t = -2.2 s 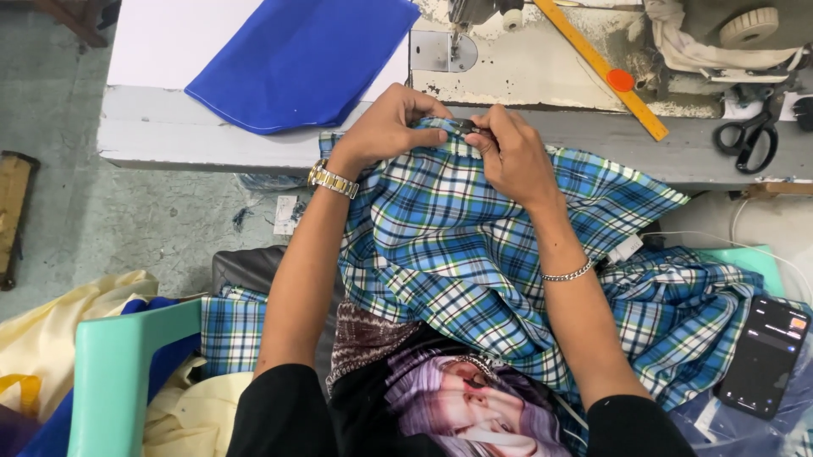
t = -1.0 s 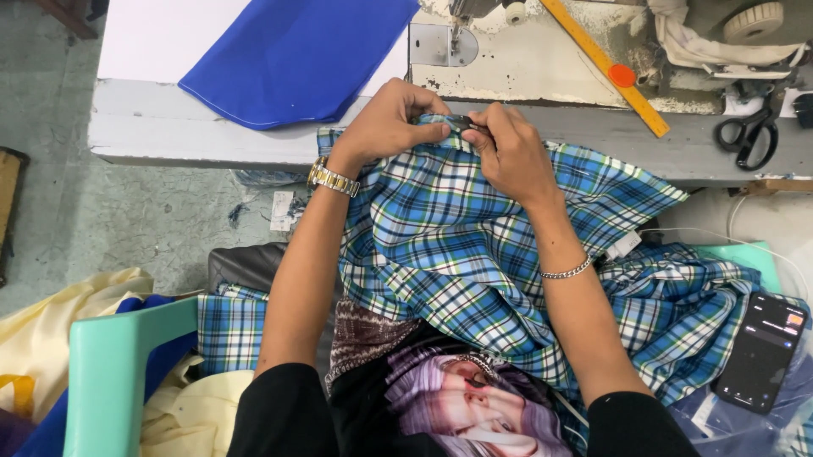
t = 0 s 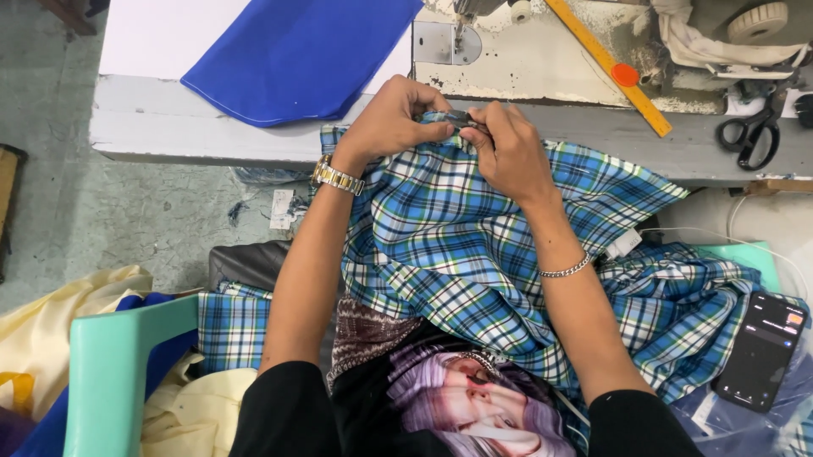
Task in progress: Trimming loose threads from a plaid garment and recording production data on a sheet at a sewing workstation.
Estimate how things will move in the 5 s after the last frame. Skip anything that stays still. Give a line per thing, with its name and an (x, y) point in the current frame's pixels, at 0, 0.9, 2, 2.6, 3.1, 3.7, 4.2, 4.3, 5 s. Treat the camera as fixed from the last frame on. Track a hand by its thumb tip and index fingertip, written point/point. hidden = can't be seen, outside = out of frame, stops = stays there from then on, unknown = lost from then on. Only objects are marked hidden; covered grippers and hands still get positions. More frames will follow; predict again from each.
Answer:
red-handled thread snips: (471, 122) (471, 125) (535, 126) (540, 112) (487, 122) (484, 122) stops
left hand: (457, 127)/(451, 134) (457, 131)/(453, 134) (432, 123)/(440, 124) (452, 122)/(459, 126) (463, 120)/(470, 122) (464, 115)/(471, 127) (457, 123)/(464, 127) (458, 124)/(462, 127) (458, 130)/(457, 130)
right hand: (465, 129)/(479, 129) (461, 134)/(479, 125) (505, 148)/(520, 116) (518, 114)/(530, 102) (471, 127)/(491, 119) (475, 122)/(492, 125) (467, 129)/(489, 128) stops

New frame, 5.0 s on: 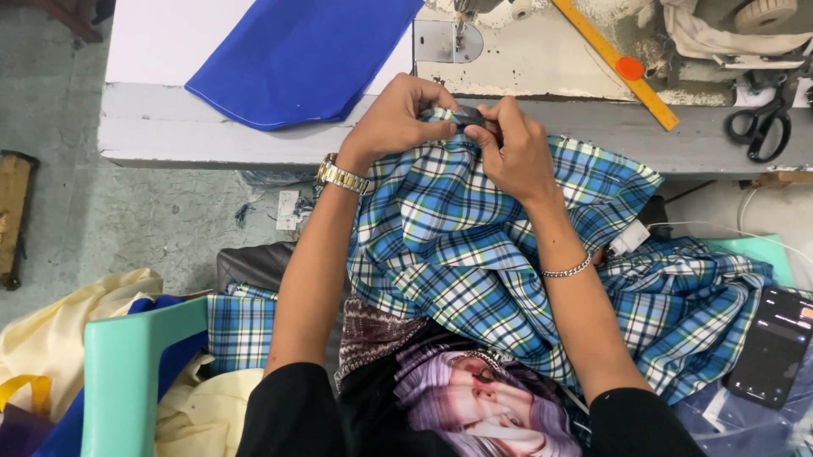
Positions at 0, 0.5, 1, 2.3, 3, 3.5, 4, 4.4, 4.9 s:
blue plaid garment: (479, 241) (480, 240) (484, 235) (477, 220) (477, 243) stops
red-handled thread snips: (483, 122) (487, 116) (500, 125) (506, 114) (488, 114) (483, 115) (485, 117) (480, 121) (479, 120)
left hand: (461, 128)/(460, 128) (462, 125)/(461, 127) (415, 119)/(406, 116) (453, 114)/(451, 113) (459, 116)/(464, 117) (462, 123)/(454, 131) (459, 122)/(459, 124) (458, 125)/(458, 128) (457, 128)/(454, 131)
right hand: (468, 127)/(489, 126) (471, 125)/(488, 116) (485, 137)/(498, 121) (490, 127)/(496, 108) (472, 122)/(492, 115) (468, 118)/(490, 119) (469, 121)/(490, 123) stops

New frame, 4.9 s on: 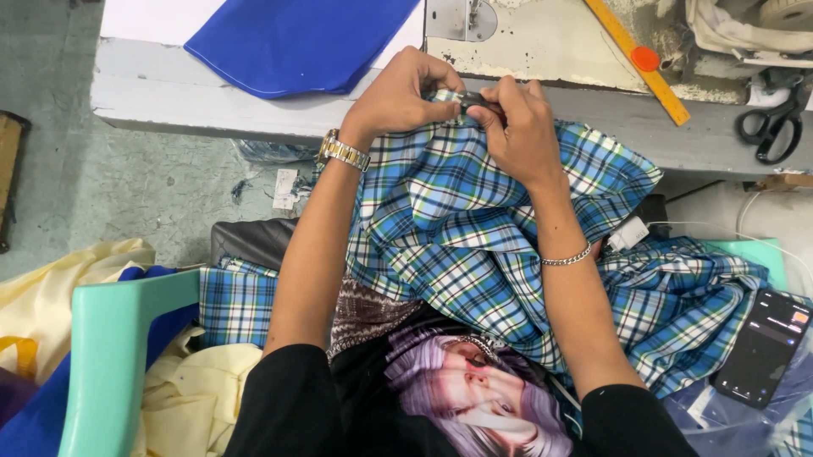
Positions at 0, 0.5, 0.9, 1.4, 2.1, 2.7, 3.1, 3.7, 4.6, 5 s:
red-handled thread snips: (485, 102) (482, 102) (481, 102) (483, 103) (485, 105) (504, 109) (524, 106) (491, 85) (483, 101) (491, 102)
left hand: (463, 108)/(460, 110) (456, 106)/(456, 108) (457, 107)/(459, 109) (458, 108)/(459, 108) (459, 107)/(457, 107) (427, 93)/(427, 94) (415, 91)/(428, 94) (439, 82)/(436, 84) (427, 100)/(432, 89) (425, 105)/(427, 88)
right hand: (470, 105)/(492, 108) (465, 109)/(491, 110) (465, 112)/(492, 111) (466, 113)/(492, 112) (472, 106)/(493, 111) (475, 120)/(493, 92) (496, 121)/(512, 90) (470, 87)/(485, 81) (461, 108)/(482, 97) (465, 113)/(489, 95)

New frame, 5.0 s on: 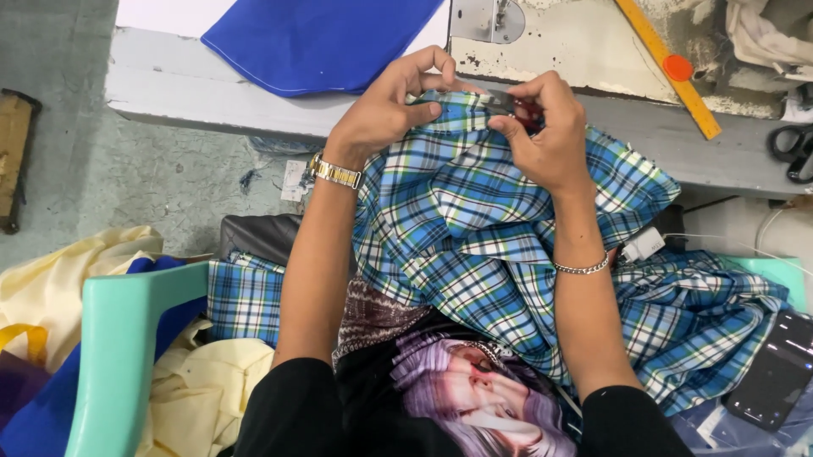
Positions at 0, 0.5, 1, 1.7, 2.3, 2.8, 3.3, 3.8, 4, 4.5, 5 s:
red-handled thread snips: (514, 108) (517, 110) (515, 114) (508, 115) (514, 116) (509, 115) (506, 114) stops
left hand: (447, 109)/(451, 92) (442, 110)/(449, 93) (439, 115)/(451, 98) (443, 118)/(448, 108) (464, 108)/(441, 94) (466, 118)/(447, 97) (467, 122)/(451, 99) (468, 120)/(442, 101) stops
right hand: (487, 118)/(513, 100) (490, 120)/(515, 103) (488, 125)/(513, 111) (484, 125)/(512, 121) (492, 119)/(512, 125) (486, 122)/(507, 119) (485, 127)/(505, 116) (487, 124)/(507, 121) stops

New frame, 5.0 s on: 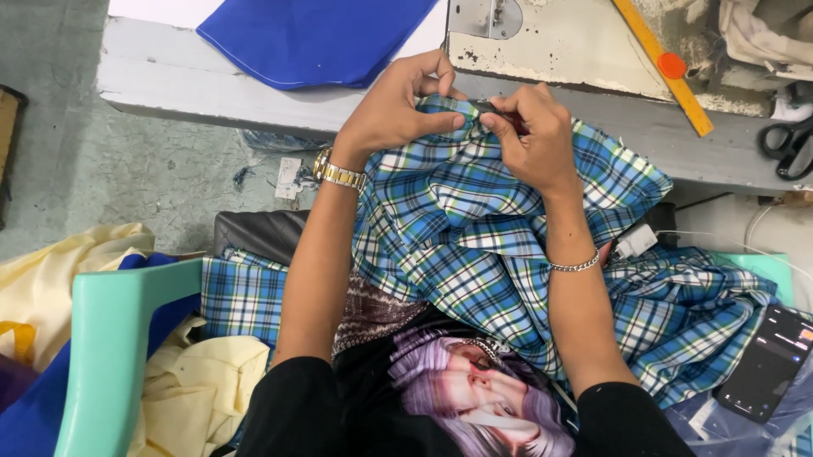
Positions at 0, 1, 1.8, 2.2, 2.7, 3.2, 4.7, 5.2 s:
red-handled thread snips: (499, 110) (505, 106) (486, 80) (478, 81) (477, 82) (480, 83) (491, 67) (463, 77)
left hand: (466, 117)/(442, 98) (465, 116)/(443, 92) (454, 84)/(446, 56) (454, 89)/(452, 58) (450, 82)/(444, 57) (451, 84)/(445, 56) (433, 74)/(436, 49) (429, 70)/(444, 43)
right hand: (481, 117)/(500, 119) (490, 113)/(506, 112) (472, 92)/(483, 77) (465, 90)/(482, 87) (468, 90)/(483, 91) (467, 97)/(483, 87) (475, 71)/(494, 74) (446, 90)/(461, 77)

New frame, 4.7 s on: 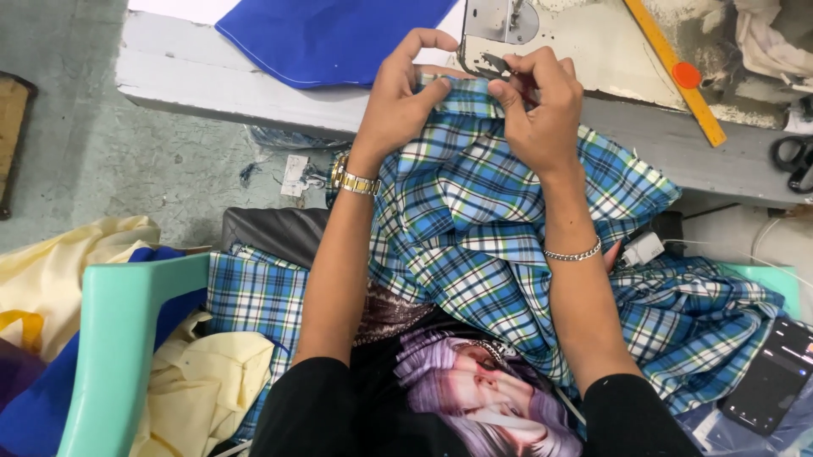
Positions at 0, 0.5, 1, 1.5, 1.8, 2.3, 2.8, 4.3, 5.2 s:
red-handled thread snips: (507, 71) (479, 81) (477, 86) (476, 90) (475, 90) (475, 93) (475, 96) (489, 90) (495, 95)
left hand: (449, 77)/(454, 52) (445, 72)/(462, 46) (441, 80)/(465, 47) (439, 86)/(468, 51) (438, 87)/(466, 50) (436, 89)/(465, 51) (438, 91)/(468, 54) (447, 94)/(463, 53) (448, 100)/(469, 57)
right hand: (491, 75)/(509, 78) (461, 93)/(476, 80) (466, 94)/(480, 91) (466, 98)/(484, 100) (462, 102)/(481, 93) (462, 100)/(479, 101) (464, 105)/(482, 105) (476, 104)/(485, 91) (477, 103)/(484, 89)

